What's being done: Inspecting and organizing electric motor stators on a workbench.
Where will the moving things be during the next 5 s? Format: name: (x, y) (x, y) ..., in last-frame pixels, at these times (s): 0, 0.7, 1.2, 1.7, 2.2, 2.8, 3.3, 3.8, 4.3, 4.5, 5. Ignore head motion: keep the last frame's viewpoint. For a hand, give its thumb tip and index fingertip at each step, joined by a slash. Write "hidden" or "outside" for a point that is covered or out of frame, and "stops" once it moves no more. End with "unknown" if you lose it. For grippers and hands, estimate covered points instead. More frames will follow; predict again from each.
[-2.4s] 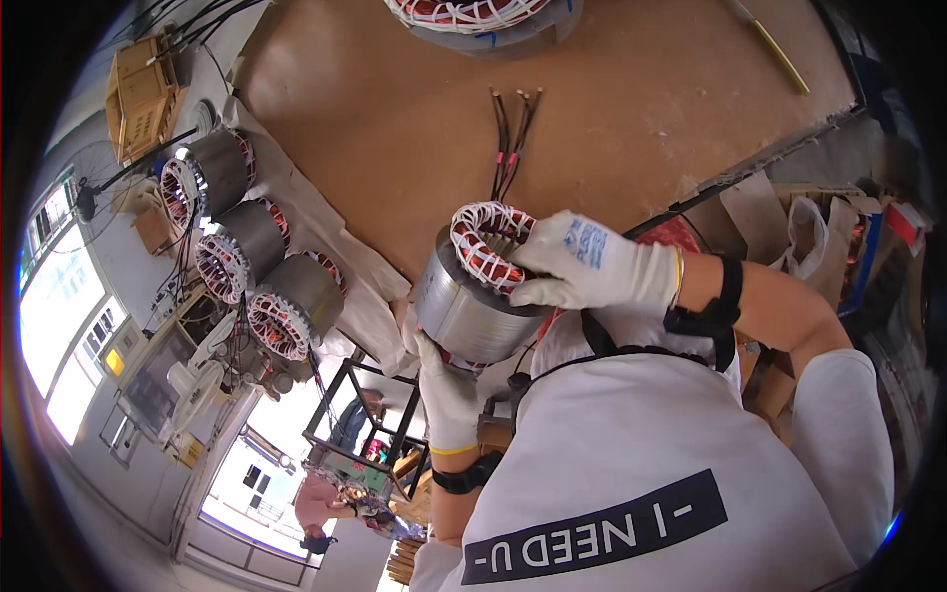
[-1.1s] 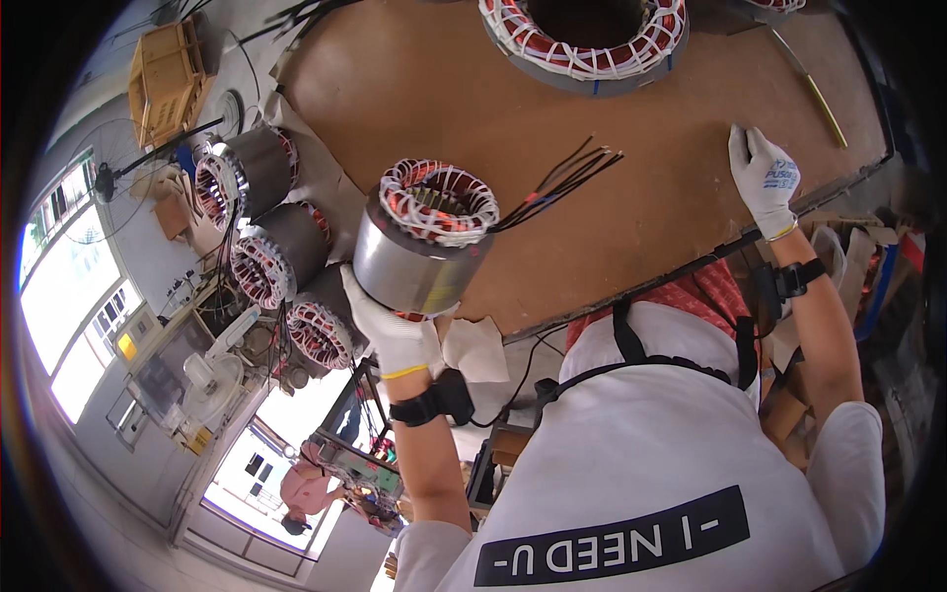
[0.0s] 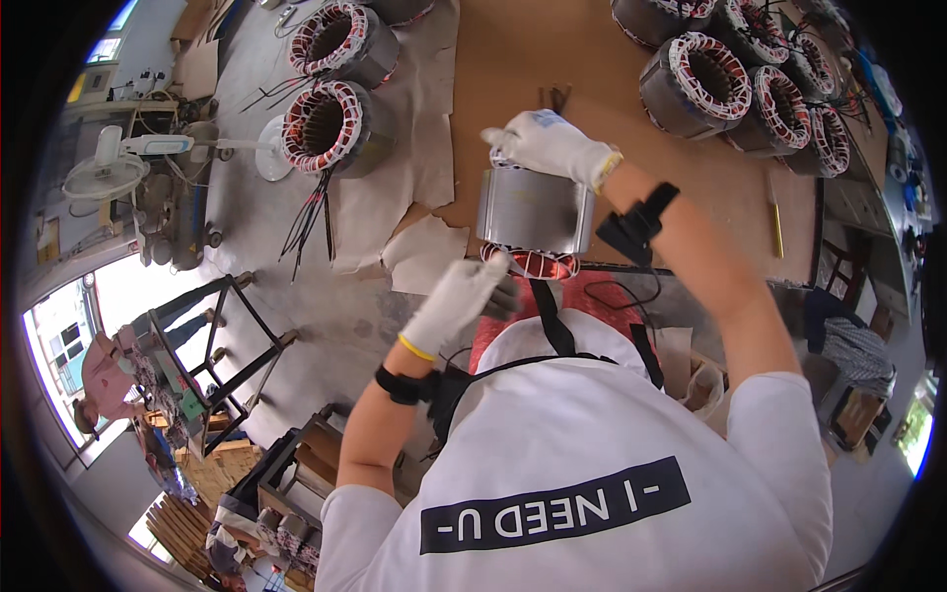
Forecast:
steel motor stator with laced copper windings: (534, 210) (569, 208) (547, 204) (517, 183) (527, 209) (543, 192) (542, 122) (512, 68) (476, 43) (469, 36) outside
left hand: (493, 249)/(496, 271) (551, 175)/(514, 152) (505, 214)/(504, 252) (456, 144)/(468, 164) (486, 212)/(469, 229) (572, 214)/(550, 157) (576, 134)/(536, 62) (533, 52)/(497, 11) (459, 61)/(410, 59) (467, 44)/(443, 42) outside
right hand: (495, 137)/(512, 146) (616, 274)/(596, 271) (607, 243)/(608, 237) (594, 219)/(586, 188) (596, 244)/(598, 234) (593, 234)/(586, 195) (638, 206)/(645, 171) stops

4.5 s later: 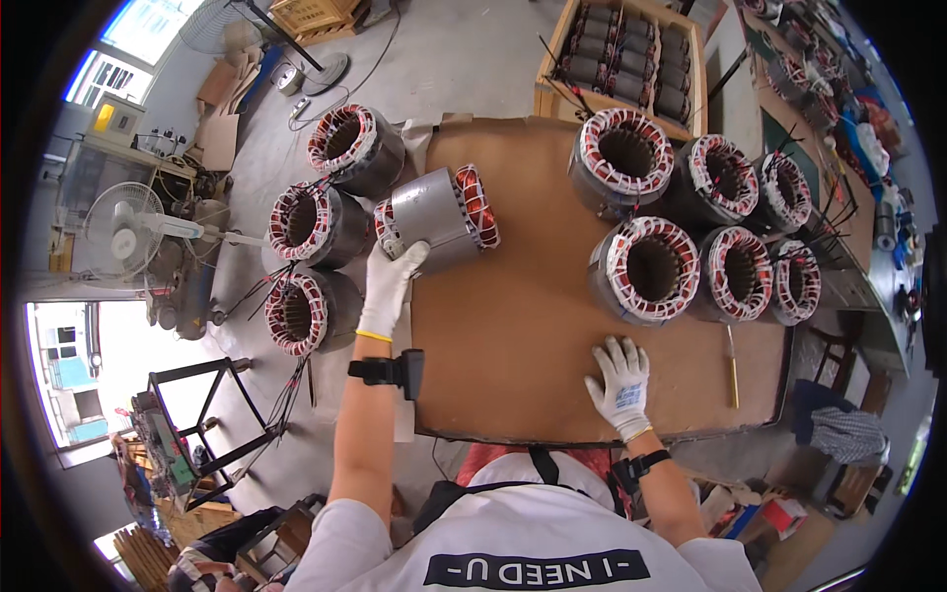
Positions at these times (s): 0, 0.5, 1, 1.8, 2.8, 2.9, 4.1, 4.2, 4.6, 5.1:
steel motor stator with laced copper windings: (435, 219) (460, 175) (494, 145) (508, 151) stops
steel motor stator with laced copper windings: (314, 309) (314, 309) (314, 309) (314, 309) (356, 330) (358, 335) (439, 416) (440, 409) (433, 357) (462, 417)
left hand: (427, 240)/(412, 225) (462, 160)/(457, 164) (546, 131)/(503, 129) (371, 310)/(334, 288) (449, 367)/(433, 348) (454, 383)/(439, 359) (380, 410)/(400, 394) (381, 395)/(400, 387) (373, 332)/(399, 331) (395, 402)/(405, 388)
right hand: (591, 381)/(599, 351) (592, 379)/(600, 349) (592, 378)/(601, 348) (604, 366)/(611, 337) (391, 316)/(371, 286) (397, 314)/(375, 285) (471, 437)/(477, 428) (470, 441)/(477, 425) (470, 408)/(473, 380) (515, 451)/(503, 435)

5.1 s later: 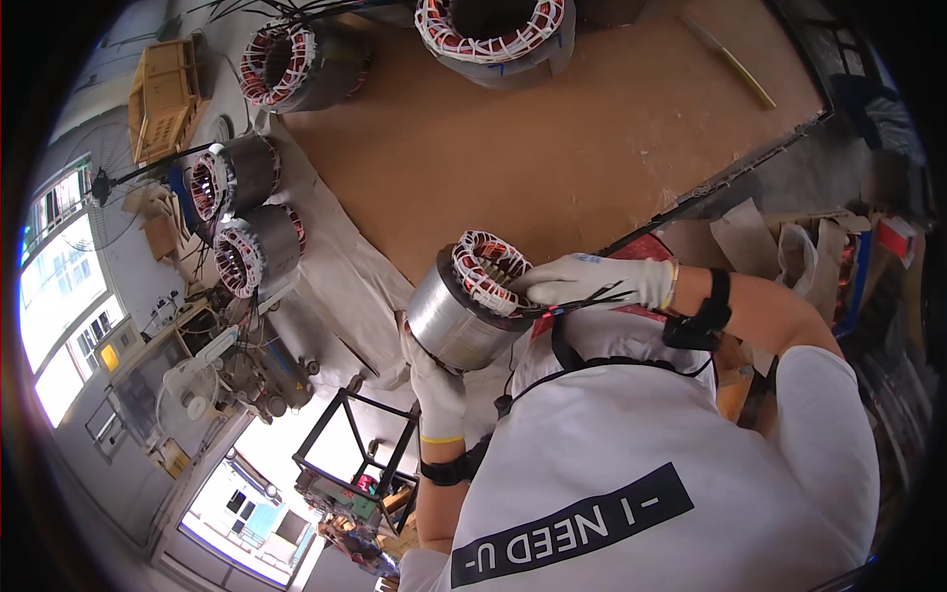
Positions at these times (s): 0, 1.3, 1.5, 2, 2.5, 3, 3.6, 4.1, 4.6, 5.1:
steel motor stator with laced copper windings: (469, 302) (437, 270) (408, 250) (372, 222) (402, 267) (411, 345) (431, 310) (454, 308) (428, 263) (478, 287)
left hand: (400, 334)/(414, 311) (374, 316)/(395, 294) (347, 299)/(363, 276) (308, 236)/(332, 221) (382, 291)/(401, 270) (437, 315)/(454, 293) (407, 232)/(415, 215) (431, 320)/(442, 322) (392, 318)/(414, 300) (422, 333)/(426, 322)
right hand: (529, 303)/(517, 293) (573, 146)/(586, 171) (565, 137)/(585, 168) (564, 135)/(587, 165) (475, 157)/(490, 175) (406, 219)/(426, 206) (494, 328)/(446, 316) (531, 261)/(515, 223) (482, 261)/(477, 238) (537, 316)/(522, 279)

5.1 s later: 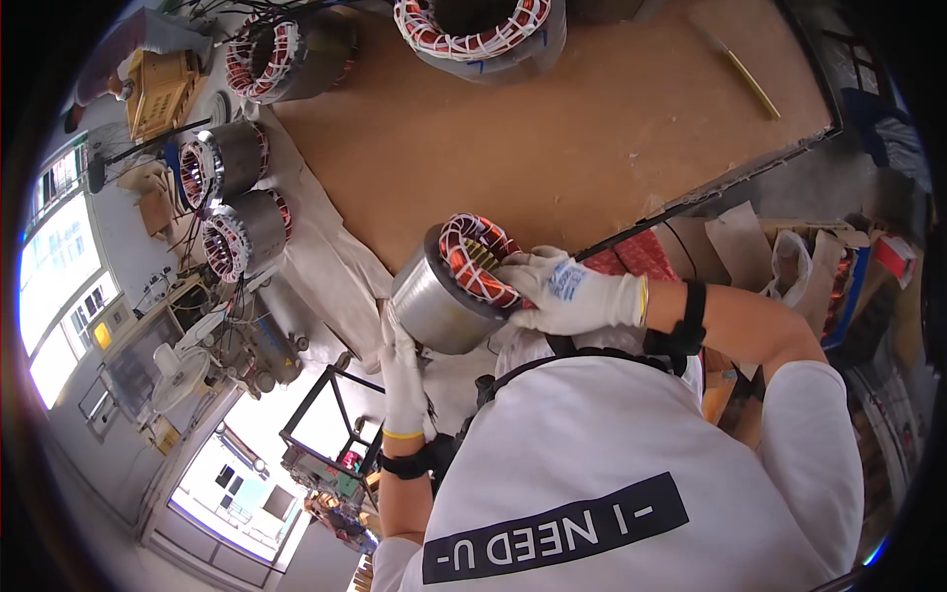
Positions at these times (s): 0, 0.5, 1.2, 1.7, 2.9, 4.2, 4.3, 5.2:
steel motor stator with laced copper windings: (454, 284) (417, 251) (447, 278) (385, 230) (393, 220) (358, 105) (364, 100) (348, 114)
left hand: (400, 324)/(406, 311) (369, 327)/(387, 323) (372, 307)/(404, 294) (335, 244)/(309, 230) (343, 281)/(358, 250) (387, 97)/(370, 95) (417, 125)/(384, 123) (254, 227)/(219, 230)
right hand: (514, 314)/(502, 276) (489, 263)/(463, 228) (537, 205)/(558, 195) (605, 101)/(619, 110) (610, 95)/(627, 103) (605, 90)/(621, 101) (611, 90)/(627, 101) (618, 82)/(633, 85)

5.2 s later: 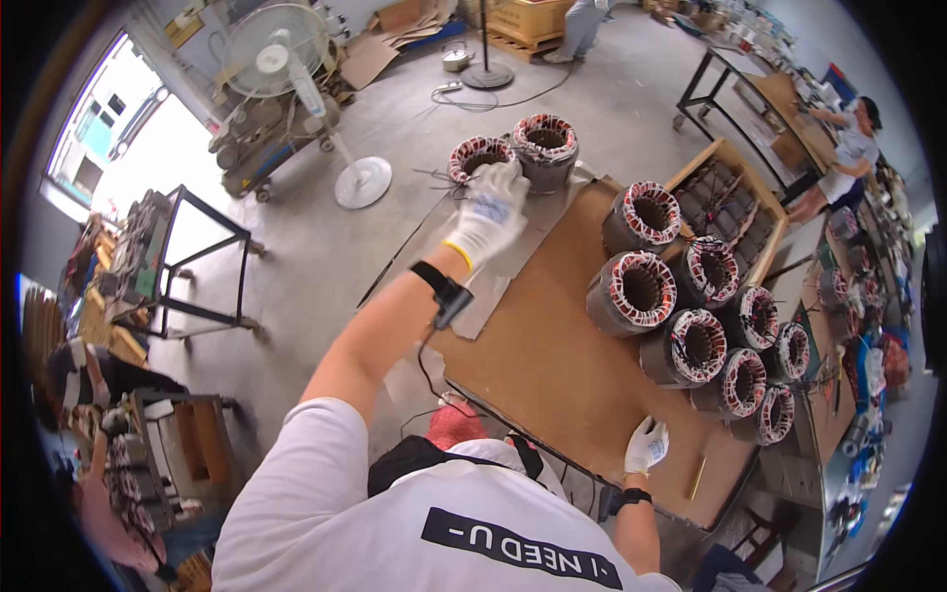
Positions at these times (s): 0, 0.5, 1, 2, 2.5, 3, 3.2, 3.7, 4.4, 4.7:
steel motor stator with laced copper windings: (484, 170) (495, 184) (479, 231) (495, 346) (452, 366) (460, 311) (466, 292) (445, 365) (454, 292) (477, 273)
left hand: (528, 215)/(530, 182) (480, 210)/(488, 200) (463, 222)/(468, 232) (456, 319)/(474, 334) (438, 311)/(450, 329) (467, 263)/(475, 279) (451, 264)/(461, 271) (423, 320)/(430, 330) (439, 253)/(447, 261) (455, 253)/(463, 254)
right hand: (652, 421)/(653, 429) (585, 441)/(584, 450) (584, 405)/(585, 412) (533, 348)/(539, 350) (498, 409)/(509, 390) (509, 355)/(519, 342) (507, 340)/(518, 331) (489, 400)/(504, 385) (505, 337)/(517, 322) (513, 318)/(522, 310)

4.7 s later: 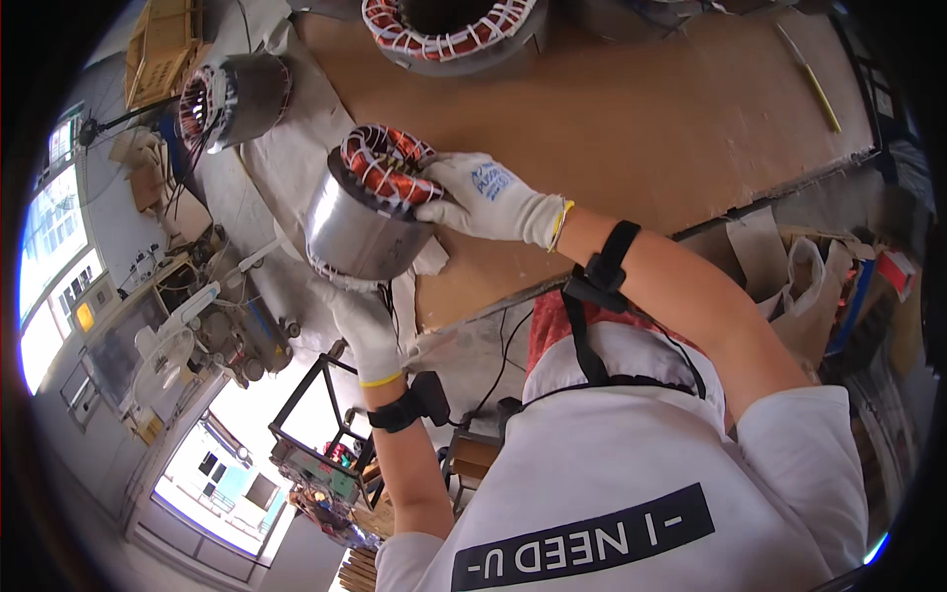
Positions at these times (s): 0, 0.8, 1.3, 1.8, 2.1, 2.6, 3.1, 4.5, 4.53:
steel motor stator with laced copper windings: (371, 206) (442, 235) (391, 211) (392, 214) (408, 220) (481, 256) (449, 229) (440, 206) (438, 201)
left hand: (313, 277)/(331, 238) (464, 288)/(380, 246) (324, 194)/(321, 180) (343, 172)/(320, 161) (374, 284)/(344, 296) (484, 316)/(488, 307) (452, 310)/(433, 295) (442, 292)/(438, 270) (442, 283)/(441, 264)
right hand: (423, 220)/(423, 186) (573, 207)/(552, 168) (574, 200)/(555, 165) (585, 180)/(566, 148) (496, 156)/(485, 125) (524, 216)/(550, 219) (455, 131)/(466, 127) (428, 109)/(452, 105) (425, 106)/(449, 103)

